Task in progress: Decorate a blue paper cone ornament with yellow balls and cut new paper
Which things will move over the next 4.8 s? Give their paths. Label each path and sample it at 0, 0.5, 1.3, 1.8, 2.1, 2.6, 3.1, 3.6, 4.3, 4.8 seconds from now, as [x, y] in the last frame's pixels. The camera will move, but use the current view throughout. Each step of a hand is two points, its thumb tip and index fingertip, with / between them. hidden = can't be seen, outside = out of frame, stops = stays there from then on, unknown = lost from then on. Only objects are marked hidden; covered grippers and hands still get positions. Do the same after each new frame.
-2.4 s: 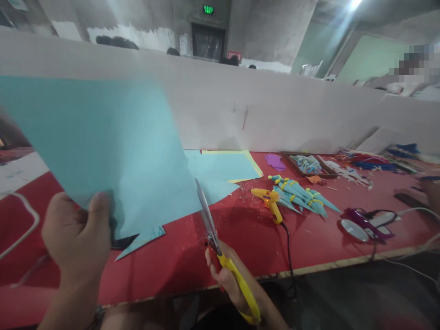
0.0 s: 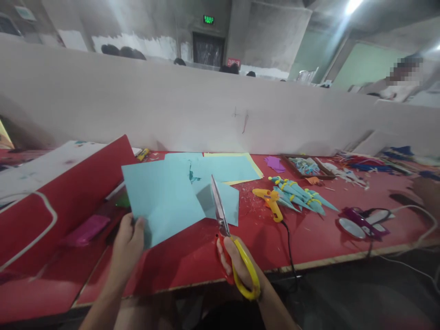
scissors with yellow and red handles: [226, 236] [213, 245] [148, 220] [127, 206] [118, 200] [126, 198] stops
light blue paper sheet: [162, 199] [190, 213] [190, 213] [192, 214] [193, 213] [195, 217] [209, 215] [216, 250] [216, 244] [216, 244]
left hand: [145, 219]/[144, 218] [196, 247]/[190, 217] [162, 244]/[143, 211] unknown
right hand: [225, 236]/[220, 252] [207, 245]/[203, 263] [165, 259]/[163, 244] [202, 236]/[194, 221] [210, 227]/[217, 210] [219, 224]/[213, 220] [232, 263]/[231, 235] [233, 250]/[238, 263] [229, 230]/[234, 236] [229, 229]/[236, 234]

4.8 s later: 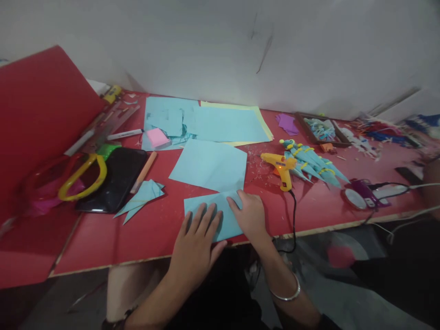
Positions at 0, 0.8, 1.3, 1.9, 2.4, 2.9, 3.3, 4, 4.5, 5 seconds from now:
light blue paper sheet: [214, 215] [216, 215] [216, 217] [215, 220] [219, 219] [219, 220] [219, 220] [213, 256] [195, 245] [207, 268]
left hand: [224, 239]/[223, 214] [222, 233]/[216, 207] [213, 234]/[210, 208] [195, 241]/[196, 214] [195, 242]/[194, 212] [188, 239]/[193, 212] [198, 247]/[214, 226] [195, 250]/[206, 244] [156, 239]/[168, 228] [192, 213]/[187, 222]
right hand: [229, 197]/[235, 202] [233, 195]/[235, 197] [236, 194]/[237, 197] [229, 206]/[224, 193] [225, 261]/[216, 242] [259, 244]/[248, 231] [242, 240]/[239, 220] [214, 236]/[210, 239] [253, 203]/[243, 193] [209, 222]/[208, 218]

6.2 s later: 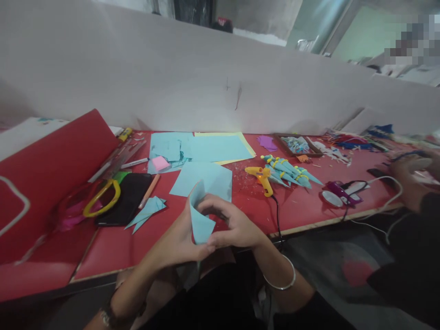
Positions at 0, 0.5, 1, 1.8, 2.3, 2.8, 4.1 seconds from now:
light blue paper sheet: [199, 220] [197, 221] [200, 219] [200, 222] [204, 221] [191, 209] [209, 225]
left hand: [217, 243]/[215, 198] [216, 249]/[223, 204] [205, 222]/[214, 196] [202, 211]/[207, 199] [199, 212]/[198, 206] [144, 208]/[142, 201] [172, 186]/[162, 206]
right hand: [204, 249]/[197, 217] [200, 247]/[196, 220] [202, 219]/[200, 205] [199, 225]/[205, 208] [209, 211]/[206, 207] [233, 189]/[228, 196] [226, 193]/[236, 211]

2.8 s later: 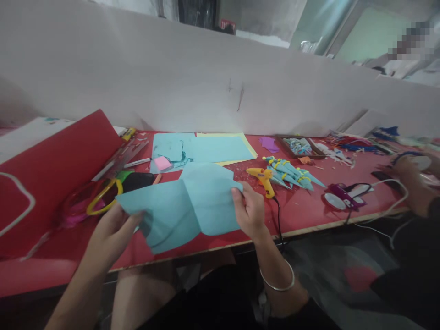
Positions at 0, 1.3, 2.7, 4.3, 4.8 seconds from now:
light blue paper sheet: [192, 209] [210, 226] [223, 195] [179, 223] [164, 223]
light blue paper half-sheet: hidden [165, 238] [156, 202] [160, 188] [160, 189]
left hand: [146, 207]/[144, 200] [174, 186]/[164, 206] [138, 195]/[134, 212] [174, 226]/[169, 235] [155, 225]/[157, 229]
right hand: [234, 190]/[229, 196] [227, 194]/[237, 212] [253, 183]/[250, 196] [192, 214]/[193, 211] [212, 203]/[202, 185]

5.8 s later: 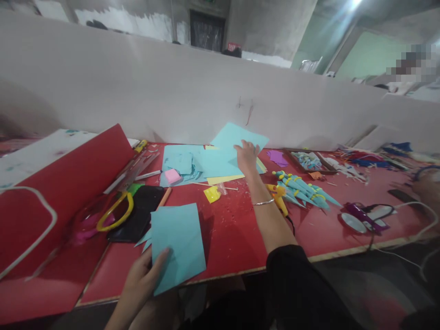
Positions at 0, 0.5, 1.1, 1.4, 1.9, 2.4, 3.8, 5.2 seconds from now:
light blue paper sheet: [179, 246] [179, 245] [195, 230] [205, 226] [220, 234] [219, 229] [230, 230] [228, 228]
light blue paper half-sheet: [167, 208] hidden hidden hidden [194, 217] stops
light blue paper offcut: [239, 144] [234, 163] stops
left hand: [173, 250]/[168, 260] [173, 247]/[169, 254] [189, 229]/[180, 243] [193, 230]/[187, 221] [175, 231]/[171, 215] [213, 265]/[217, 239] [226, 248]/[221, 226] [226, 250]/[219, 221]
right hand: [241, 152]/[235, 147] [225, 177]/[221, 168] [211, 220]/[208, 204] [221, 216]/[215, 212] [243, 230]/[228, 223] [238, 231]/[227, 228] [230, 226]/[232, 229] [225, 220]/[228, 222]

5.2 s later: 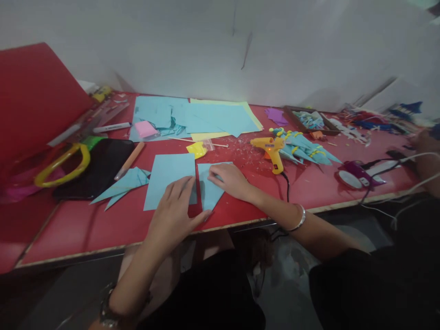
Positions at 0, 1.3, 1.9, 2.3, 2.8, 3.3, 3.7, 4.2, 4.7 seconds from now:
left hand: [208, 208]/[199, 178] [206, 215]/[211, 192] [205, 216]/[210, 191] [205, 219]/[211, 190] [207, 220]/[210, 191] [204, 218]/[211, 190] unknown
right hand: [207, 178]/[212, 180] [209, 175]/[212, 179] [209, 179]/[209, 177] [223, 212]/[210, 212] [222, 225]/[209, 218] [232, 202]/[223, 195] [240, 189]/[231, 180] [237, 185]/[229, 167] [230, 185]/[223, 171]

